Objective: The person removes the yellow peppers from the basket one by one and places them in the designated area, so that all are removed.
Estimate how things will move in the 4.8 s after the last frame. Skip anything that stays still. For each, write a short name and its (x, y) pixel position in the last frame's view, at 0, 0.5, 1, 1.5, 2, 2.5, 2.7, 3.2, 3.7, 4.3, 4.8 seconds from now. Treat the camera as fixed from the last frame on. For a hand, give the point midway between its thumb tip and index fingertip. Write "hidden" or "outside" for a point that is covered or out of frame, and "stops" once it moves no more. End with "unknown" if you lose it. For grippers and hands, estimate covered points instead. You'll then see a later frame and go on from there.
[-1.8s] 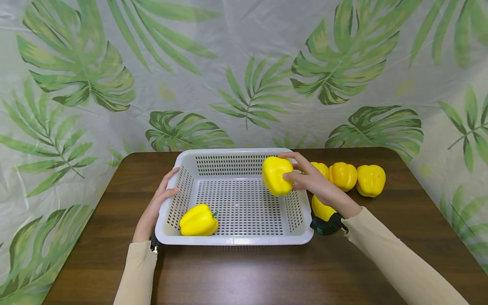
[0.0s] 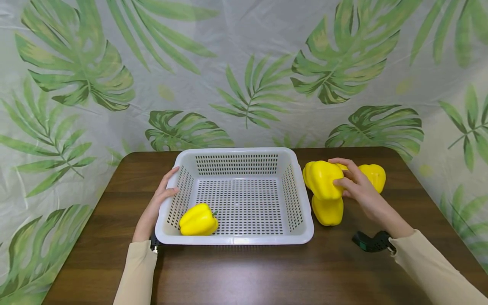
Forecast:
yellow bell pepper: (324, 180) (337, 182) (347, 186) (357, 190) (359, 199) (356, 205) stops
right hand: (332, 169) (344, 171) (355, 175) (364, 179) (367, 187) (363, 194) (362, 195) (364, 192) (369, 183) (351, 174) (323, 168)

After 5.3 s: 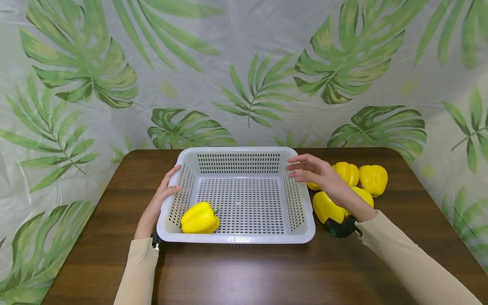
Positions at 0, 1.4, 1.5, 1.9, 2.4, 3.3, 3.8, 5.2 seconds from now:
yellow bell pepper: (200, 219) (200, 219) (200, 219) (200, 219) (200, 219) (199, 219) (215, 208) (225, 197)
right hand: (295, 167) (239, 182) (236, 184) (225, 192) (215, 208) (207, 214) (218, 198) (227, 190)

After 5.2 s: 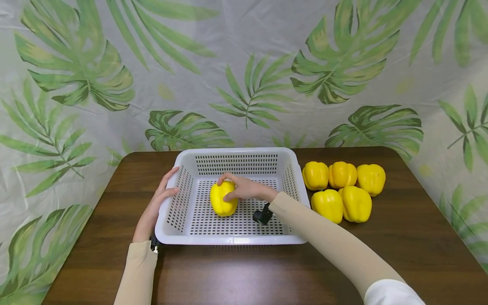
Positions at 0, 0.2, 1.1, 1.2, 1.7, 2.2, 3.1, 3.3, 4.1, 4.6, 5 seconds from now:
yellow bell pepper: (223, 198) (226, 194) (249, 182) (252, 182) (265, 180) (278, 179) (307, 178) (315, 178) (340, 183) (357, 187) (373, 190)
right hand: (225, 191) (227, 187) (252, 173) (255, 172) (269, 171) (282, 170) (313, 167) (322, 168) (346, 172) (364, 175) (381, 178)

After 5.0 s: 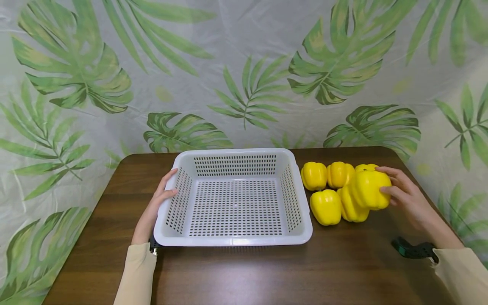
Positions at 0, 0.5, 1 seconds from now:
yellow bell pepper: (371, 190) (385, 194) (390, 202)
right hand: (379, 177) (393, 182) (397, 189)

